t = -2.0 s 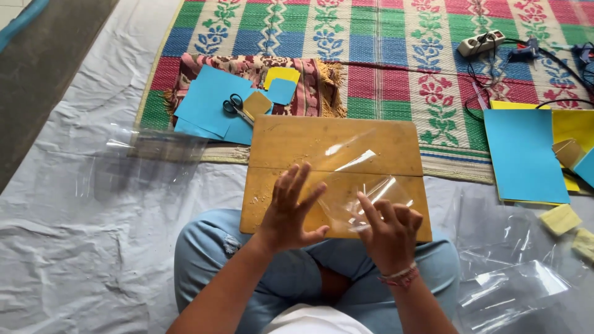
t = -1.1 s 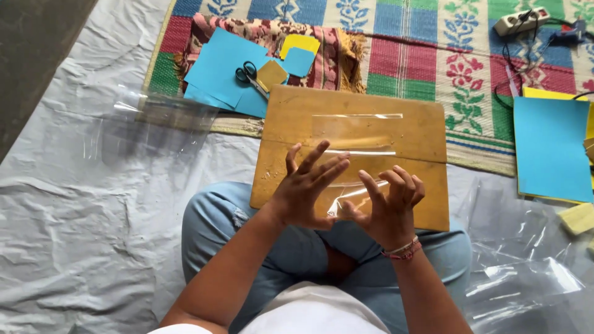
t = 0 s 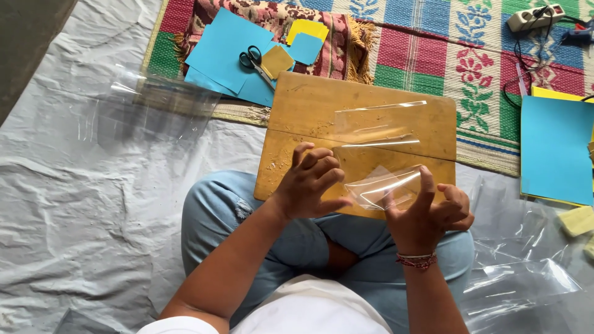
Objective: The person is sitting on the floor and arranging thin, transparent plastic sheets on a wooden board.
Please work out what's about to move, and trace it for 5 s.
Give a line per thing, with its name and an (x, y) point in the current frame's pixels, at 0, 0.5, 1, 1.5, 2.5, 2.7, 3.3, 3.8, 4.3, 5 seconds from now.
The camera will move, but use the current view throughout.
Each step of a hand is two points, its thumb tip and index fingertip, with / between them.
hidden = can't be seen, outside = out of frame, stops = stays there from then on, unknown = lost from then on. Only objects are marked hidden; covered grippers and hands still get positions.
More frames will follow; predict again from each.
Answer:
transparent plastic sheet: (379, 155) (382, 154) (380, 156) (379, 152) (372, 152) (367, 149) (360, 151) stops
left hand: (355, 203)/(339, 181) (324, 163)/(333, 163) (328, 171)/(338, 157) (328, 173)/(340, 170) (382, 182)/(387, 161) (415, 220)/(414, 192) (344, 192)/(349, 165) (342, 192)/(350, 163) (334, 196)/(340, 159) (339, 195)/(340, 160)
right hand: (391, 183)/(423, 169) (379, 203)/(385, 191) (379, 215)/(377, 191) (382, 193)/(368, 185) (353, 212)/(357, 182) (330, 210)/(353, 171) (328, 215)/(356, 167) (332, 173)/(346, 144) (325, 180)/(344, 143) (333, 178)/(351, 142)

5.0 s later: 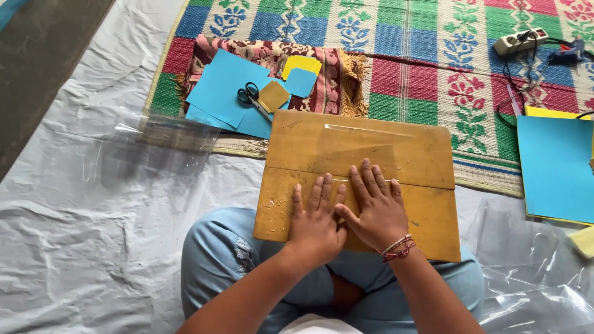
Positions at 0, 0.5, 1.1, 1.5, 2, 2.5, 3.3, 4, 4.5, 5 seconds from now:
transparent plastic sheet: (358, 178) (355, 179) (355, 179) (354, 178) (354, 180) (359, 199) (359, 200) (356, 197) (351, 197) (348, 201)
left hand: (343, 225)/(342, 188) (348, 224)/(338, 182) (347, 218)/(339, 179) (346, 217)/(338, 178) (349, 220)/(338, 179) (349, 241)/(342, 200) (350, 240)/(329, 198) (385, 182)/(373, 160) (351, 178)/(330, 136) (341, 183)/(335, 155)
right hand: (336, 207)/(353, 169) (345, 198)/(355, 168) (344, 200)/(360, 164) (345, 199)/(373, 161) (345, 200)/(373, 162) (359, 229)/(376, 190) (318, 173)/(322, 144) (317, 177)/(319, 142) (333, 164)/(337, 133) (335, 167)/(334, 142)

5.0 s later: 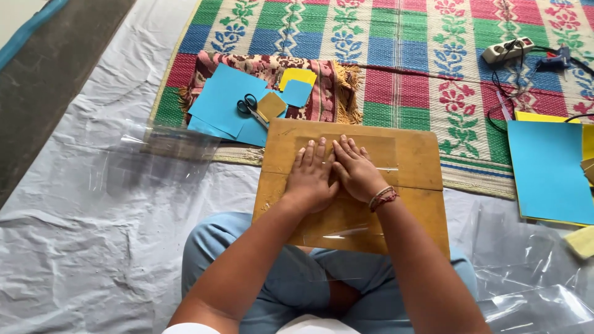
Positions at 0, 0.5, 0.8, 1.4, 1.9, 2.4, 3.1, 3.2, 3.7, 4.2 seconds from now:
transparent plastic sheet: (347, 199) (346, 200) (346, 196) (347, 194) (345, 194) (343, 192) (344, 191) (344, 191) (340, 187) (344, 185)
left hand: (340, 182)/(333, 154) (335, 183)/(332, 151) (337, 177)/(332, 142) (341, 180)/(333, 144) (342, 177)/(333, 142) (339, 178)/(340, 142) stops
right hand: (334, 165)/(333, 142) (330, 164)/(345, 137) (331, 159)/(347, 134) (336, 159)/(357, 134) (339, 162)/(350, 133) (337, 165)/(340, 138) (336, 162)/(348, 135) (338, 163)/(348, 136) (343, 162)/(353, 134) (352, 152)/(363, 125)

